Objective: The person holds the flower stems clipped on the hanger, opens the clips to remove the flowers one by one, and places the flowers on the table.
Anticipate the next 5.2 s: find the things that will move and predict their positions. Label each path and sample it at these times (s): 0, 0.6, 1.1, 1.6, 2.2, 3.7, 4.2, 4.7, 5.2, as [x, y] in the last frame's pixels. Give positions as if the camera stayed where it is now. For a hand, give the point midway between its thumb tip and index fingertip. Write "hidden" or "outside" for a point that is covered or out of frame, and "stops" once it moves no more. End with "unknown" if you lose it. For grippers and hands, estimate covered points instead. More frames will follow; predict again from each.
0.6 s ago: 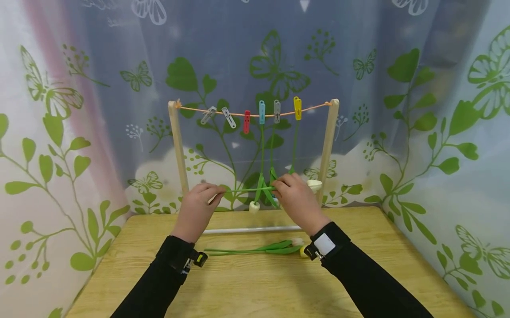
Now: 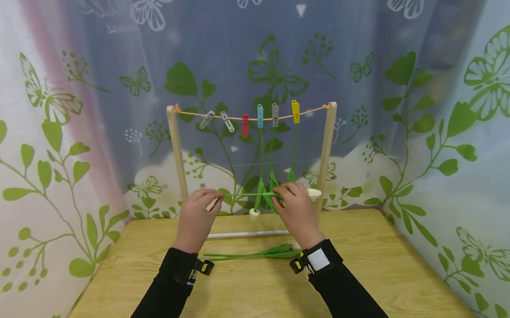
white tulip: [262, 194] [264, 196] [264, 201] [265, 202] [264, 206] [260, 220] [260, 225] [260, 230] [261, 232]
left hand: [226, 197] [226, 199] [228, 202] [229, 204] [228, 207] [228, 220] [229, 225] [229, 229] [229, 232]
right hand: [272, 193] [273, 194] [274, 199] [275, 200] [272, 205] [268, 219] [268, 223] [268, 227] [268, 230]

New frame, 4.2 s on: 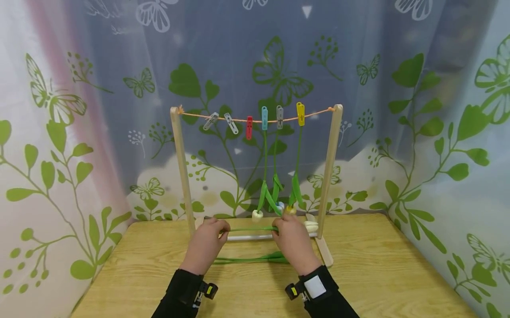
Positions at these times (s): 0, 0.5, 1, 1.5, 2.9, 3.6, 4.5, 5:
white tulip: [263, 229] [263, 233] [264, 236] [262, 240] [261, 249] [261, 251] [259, 254] [258, 255]
left hand: [231, 229] [232, 232] [232, 235] [231, 239] [231, 247] [229, 251] [229, 250] [233, 249]
right hand: [272, 226] [272, 231] [272, 234] [271, 238] [271, 247] [270, 249] [267, 247] [264, 241]

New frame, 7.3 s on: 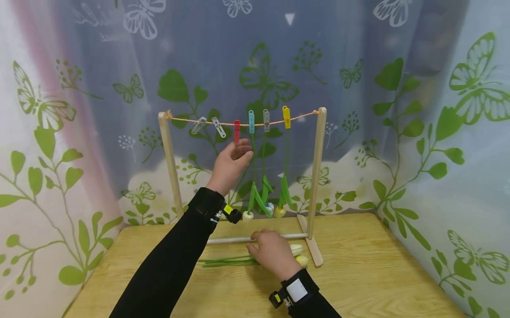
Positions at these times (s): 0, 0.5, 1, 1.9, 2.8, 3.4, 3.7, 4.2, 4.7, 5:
white tulip: [254, 178] [254, 179] [253, 182] [250, 186] [250, 189] stops
light blue clothespin: [251, 122] [251, 122] [251, 122] [251, 122] [251, 122] [251, 122] [251, 122] [251, 122] [243, 138] [242, 137]
right hand: [250, 238] [249, 239] [248, 241] [248, 241] [260, 225] [263, 164] [257, 143] [254, 122] [244, 133] [245, 133]

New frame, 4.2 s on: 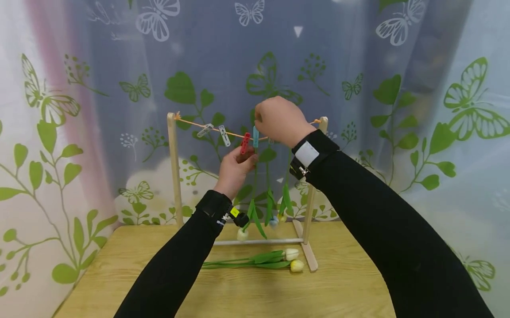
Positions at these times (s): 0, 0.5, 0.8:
right hand: [260, 127] [249, 137] [250, 137]

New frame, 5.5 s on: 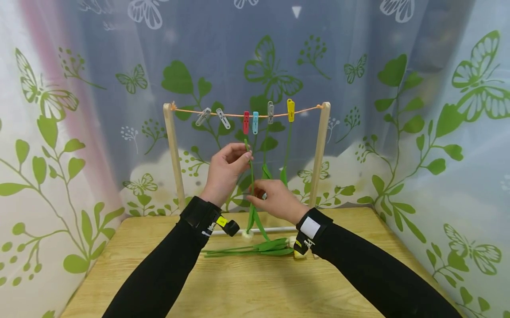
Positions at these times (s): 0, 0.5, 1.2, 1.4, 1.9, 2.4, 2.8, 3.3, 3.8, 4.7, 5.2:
white tulip: [253, 190] [253, 191] [261, 189] [263, 187] [262, 182] [260, 188] [259, 189] [261, 190] [261, 197] [259, 202] [259, 205]
left hand: [251, 152] [244, 153] [235, 158] [233, 161] [228, 173] [228, 185] [227, 191] [225, 193] [227, 199] [225, 206] [224, 207]
right hand: [249, 195] [253, 198] [262, 193] [265, 190] [269, 187] [267, 190] [267, 189] [271, 188] [272, 194] [271, 199] [270, 202]

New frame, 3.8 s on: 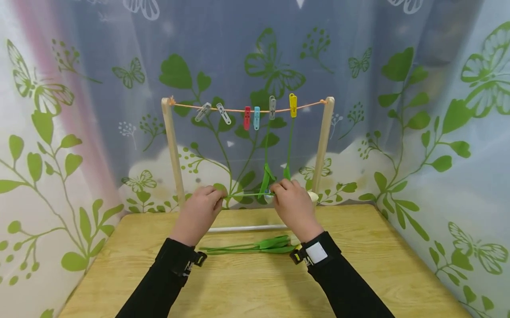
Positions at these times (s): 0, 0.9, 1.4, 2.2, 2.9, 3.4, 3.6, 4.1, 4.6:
white tulip: [262, 194] [260, 199] [260, 202] [260, 209] [259, 214] [259, 218] [259, 220] [258, 227] [257, 232]
left hand: [227, 197] [225, 203] [224, 205] [224, 209] [224, 215] [225, 218] [225, 221] [225, 226] [226, 231]
right hand: [273, 191] [272, 197] [271, 200] [270, 206] [268, 210] [268, 214] [268, 216] [267, 222] [267, 226]

